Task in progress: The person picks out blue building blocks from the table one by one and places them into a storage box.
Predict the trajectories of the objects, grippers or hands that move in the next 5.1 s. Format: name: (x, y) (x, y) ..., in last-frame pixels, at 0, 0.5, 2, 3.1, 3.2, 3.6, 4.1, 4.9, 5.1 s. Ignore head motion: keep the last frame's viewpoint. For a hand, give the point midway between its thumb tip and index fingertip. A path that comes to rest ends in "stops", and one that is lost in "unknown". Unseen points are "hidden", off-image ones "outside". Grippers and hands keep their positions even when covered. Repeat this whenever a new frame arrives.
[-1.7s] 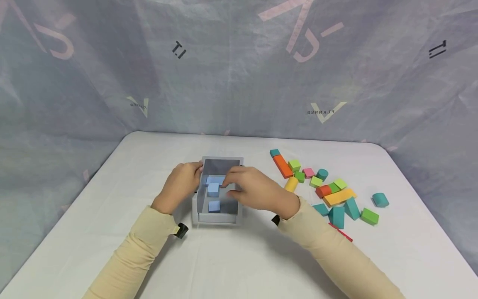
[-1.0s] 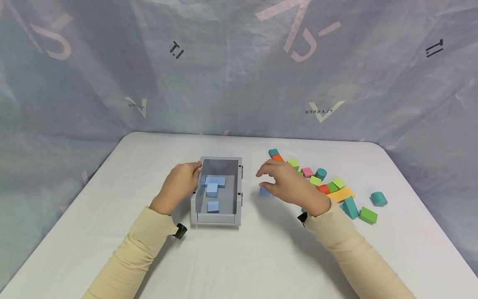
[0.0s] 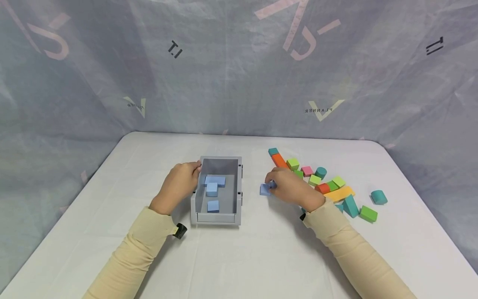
small light blue block: (272, 186) (273, 186) (269, 178) (229, 176) (224, 179) hidden hidden hidden hidden
right hand: (269, 187) (271, 188) (268, 179) (228, 178) (225, 181) (223, 188) (223, 192) (223, 197) (223, 198)

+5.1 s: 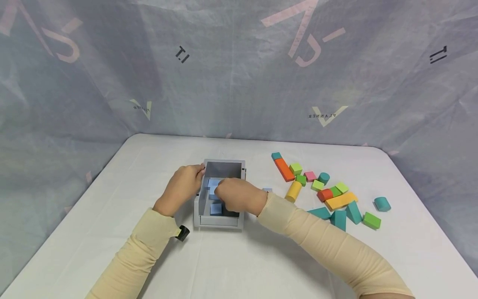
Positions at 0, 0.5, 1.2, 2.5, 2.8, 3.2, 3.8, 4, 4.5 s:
right hand: (226, 201) (225, 202) (224, 201) (257, 188) (265, 190) (268, 193) (263, 197) stops

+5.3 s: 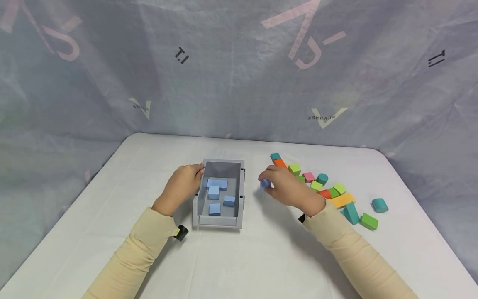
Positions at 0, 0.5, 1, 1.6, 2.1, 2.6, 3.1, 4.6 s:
light blue cube block: (265, 184) (258, 179) (243, 177) (227, 190) (224, 201) (222, 204) (220, 208) (220, 211)
right hand: (262, 187) (256, 183) (240, 180) (225, 194) (224, 203) (221, 206) stops

